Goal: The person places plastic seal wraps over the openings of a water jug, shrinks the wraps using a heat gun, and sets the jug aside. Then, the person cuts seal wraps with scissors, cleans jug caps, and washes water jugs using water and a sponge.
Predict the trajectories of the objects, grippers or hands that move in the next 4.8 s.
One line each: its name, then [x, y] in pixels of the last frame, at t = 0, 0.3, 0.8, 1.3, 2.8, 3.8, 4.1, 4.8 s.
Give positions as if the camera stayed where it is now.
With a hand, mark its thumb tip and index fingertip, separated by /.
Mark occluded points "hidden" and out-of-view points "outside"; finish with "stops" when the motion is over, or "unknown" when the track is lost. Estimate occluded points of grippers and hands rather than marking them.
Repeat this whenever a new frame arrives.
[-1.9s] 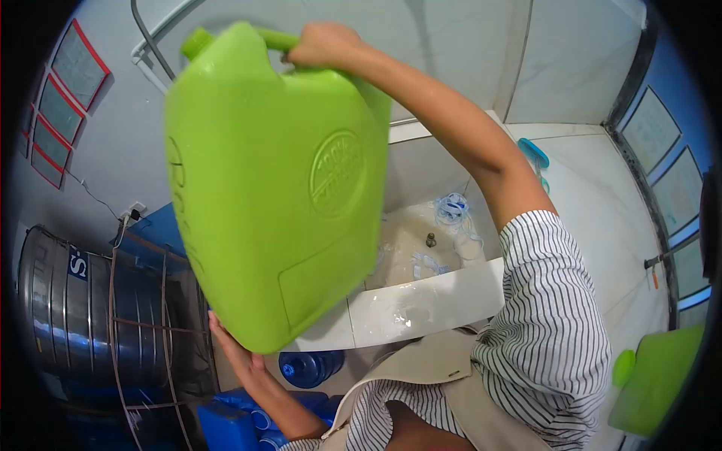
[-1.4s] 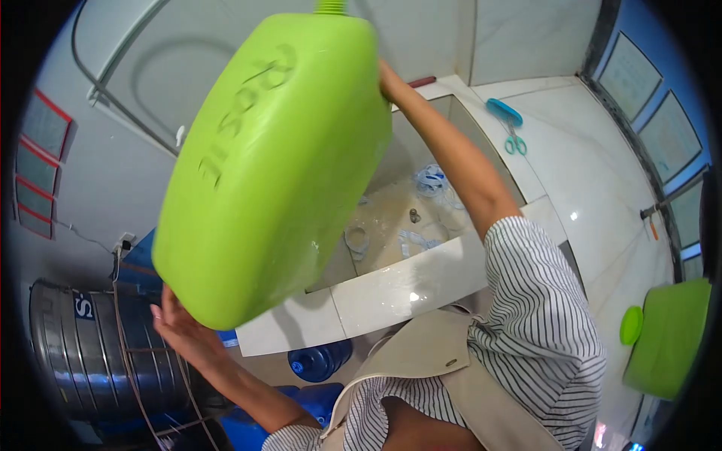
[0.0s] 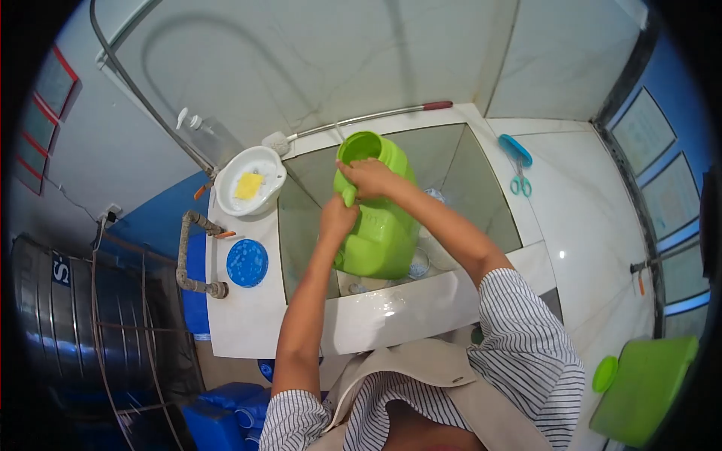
lime green water jug marked Rosie: [377, 211] [360, 218] [367, 196] [362, 214] [272, 170] [261, 222] [248, 193] [277, 186]
left hand: [356, 207]/[345, 199] [330, 214]/[321, 213] [342, 174]/[331, 163] [331, 216]/[330, 199] [268, 270]/[290, 256] [215, 340]/[227, 324] [207, 325]/[217, 306] [141, 306]/[151, 270]
right hand: [351, 184]/[340, 163] [335, 133]/[333, 139] [324, 128]/[321, 133] [319, 124]/[318, 130] [234, 52]/[234, 29] [250, 92]/[266, 74] [244, 67]/[262, 52] [367, 95]/[370, 101]

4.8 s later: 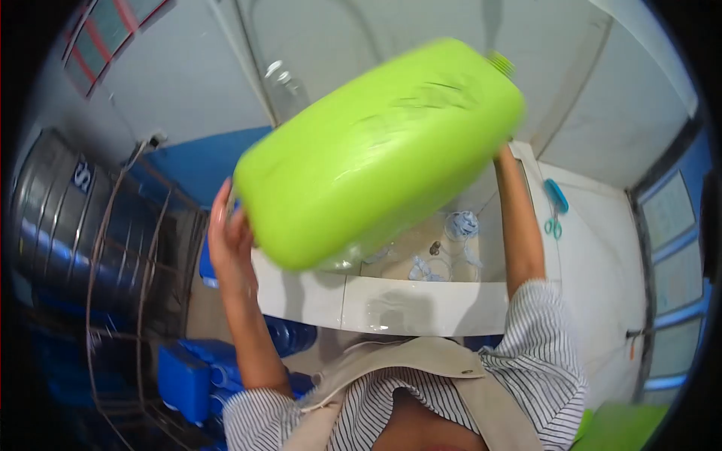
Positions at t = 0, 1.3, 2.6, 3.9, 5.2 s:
lime green water jug marked Rosie: [378, 154] [514, 165] [497, 167] [483, 160] [482, 142]
orange faucet valve lever: hidden [282, 191] [254, 174] [282, 180] [280, 213]
left hand: [218, 210]/[234, 183] [270, 179]/[274, 182] [260, 172]/[255, 169] [299, 174]/[285, 168] [393, 207]/[391, 181]
right hand: [459, 110]/[457, 115] [475, 206]/[467, 208] [475, 204]/[468, 205] [477, 204]/[469, 203] [523, 221]/[514, 211]

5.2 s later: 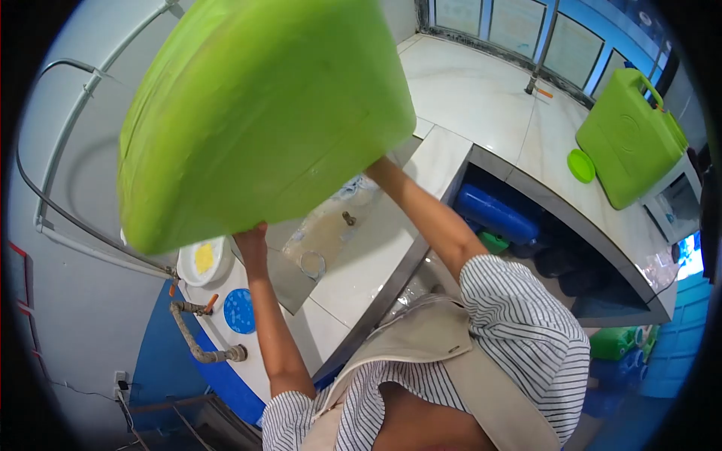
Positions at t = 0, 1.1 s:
lime green water jug marked Rosie: [265, 118] [504, 37]
left hand: [261, 215]/[247, 205] [479, 80]/[448, 62]
right hand: [348, 124]/[338, 128] [556, 90]/[549, 90]

